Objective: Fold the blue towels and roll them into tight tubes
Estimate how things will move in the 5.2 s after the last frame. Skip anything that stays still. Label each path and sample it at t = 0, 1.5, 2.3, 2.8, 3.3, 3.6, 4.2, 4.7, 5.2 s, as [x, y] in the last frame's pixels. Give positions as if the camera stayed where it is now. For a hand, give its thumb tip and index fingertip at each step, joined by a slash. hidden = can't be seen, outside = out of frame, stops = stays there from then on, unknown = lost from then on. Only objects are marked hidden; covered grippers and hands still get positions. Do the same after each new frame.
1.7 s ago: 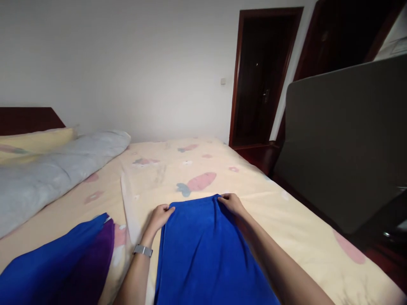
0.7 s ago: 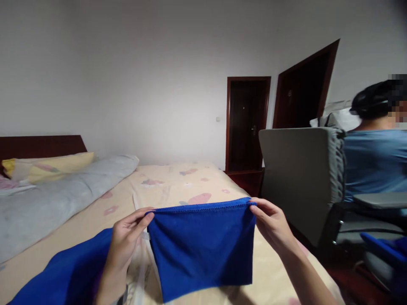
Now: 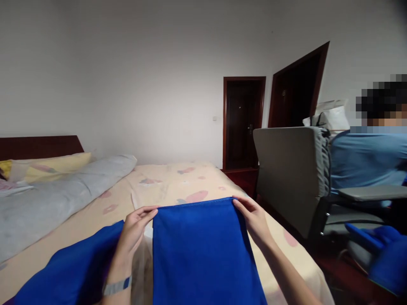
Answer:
blue towel: [203, 254] [199, 250] [197, 250] [198, 251] [197, 246] [196, 247] [195, 248] [195, 246] [195, 242]
left hand: [159, 210]/[158, 207] [184, 298]/[190, 278] [168, 302]/[174, 297] [168, 292]/[171, 288] unknown
right hand: [233, 201]/[232, 197] [211, 293]/[201, 275] [244, 285]/[233, 277] [244, 284]/[236, 280] [233, 258]/[231, 262] [234, 261]/[229, 257] [230, 280]/[220, 265] [235, 270]/[224, 262] [229, 255]/[226, 246]

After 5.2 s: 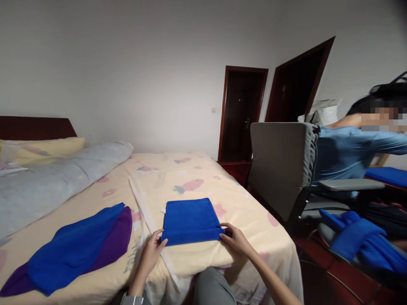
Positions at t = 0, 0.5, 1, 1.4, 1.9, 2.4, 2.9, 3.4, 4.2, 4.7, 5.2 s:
blue towel: [191, 221] [191, 226] [193, 225] [191, 225] [191, 220] [191, 220] [191, 218] [193, 232] [192, 230] [191, 228] [194, 222]
left hand: [166, 237]/[164, 231] [164, 240]/[166, 241] [187, 253]/[194, 242] [175, 254]/[182, 240] [169, 230]/[169, 225] [165, 229]/[164, 227] [182, 239]/[188, 228] [171, 247]/[178, 240] [173, 235]/[176, 229] [178, 245]/[182, 232] unknown
right hand: [221, 231]/[218, 224] [225, 234]/[221, 234] [202, 248]/[195, 238] [223, 245]/[215, 233] [218, 222]/[215, 219] [220, 224]/[219, 220] [205, 234]/[199, 224] [224, 240]/[212, 233] [215, 230]/[211, 224] [213, 238]/[207, 227] [210, 217]/[213, 223]

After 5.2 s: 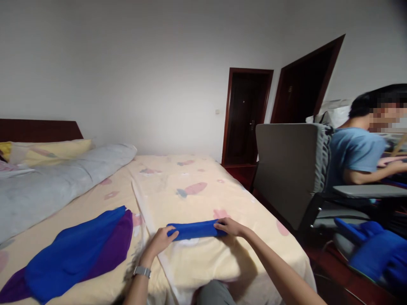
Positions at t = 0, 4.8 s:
blue towel: [71, 252] [100, 220]

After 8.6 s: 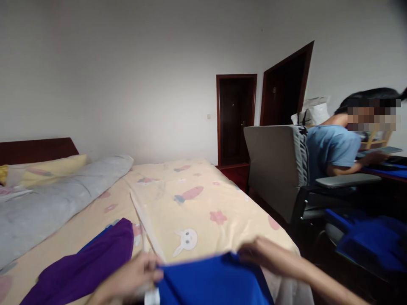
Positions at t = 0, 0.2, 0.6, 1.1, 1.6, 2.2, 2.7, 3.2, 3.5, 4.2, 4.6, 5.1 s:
blue towel: [210, 284] [199, 231] [183, 151] [191, 204] [200, 258] [197, 237] [194, 234] [195, 247] [193, 234] [193, 234] [193, 233] [195, 242]
left hand: [165, 267]/[164, 267] [160, 171]/[161, 174] [138, 130]/[141, 129] unknown
right hand: [235, 243]/[240, 253] [217, 162]/[221, 170] [225, 131]/[223, 131] unknown

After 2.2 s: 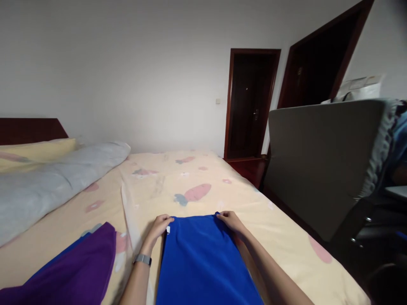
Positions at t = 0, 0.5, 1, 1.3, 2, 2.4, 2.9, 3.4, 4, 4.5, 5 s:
blue towel: [203, 261] [203, 282] hidden [205, 292] [198, 264] [199, 264] [203, 285] [201, 272] [201, 271] [199, 269] [199, 260]
left hand: [174, 219]/[170, 224] [156, 226]/[156, 222] outside [147, 216]/[145, 211] [176, 232]/[179, 227] outside outside outside outside outside [160, 295]/[163, 285]
right hand: [215, 214]/[219, 221] [244, 216]/[237, 212] outside/[371, 265] [248, 205]/[244, 196] [216, 229]/[209, 223] outside/[225, 296] outside [254, 295]/[252, 302] outside outside/[239, 289] [247, 279]/[239, 275]

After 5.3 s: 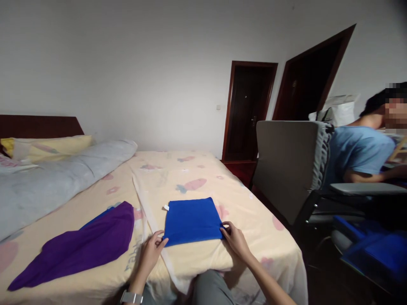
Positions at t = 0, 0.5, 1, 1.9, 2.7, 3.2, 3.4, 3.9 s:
left hand: [166, 236]/[165, 230] [164, 241]/[166, 240] [183, 251]/[192, 240] [169, 229]/[167, 222] [168, 233]/[169, 231] [178, 243]/[186, 234] [171, 245]/[177, 232] [171, 223]/[172, 221]
right hand: [222, 226]/[220, 223] [226, 233]/[224, 234] [207, 248]/[198, 237] [220, 221]/[219, 217] [223, 227]/[221, 223] [211, 239]/[204, 230] [220, 239]/[213, 227] [217, 220]/[214, 218]

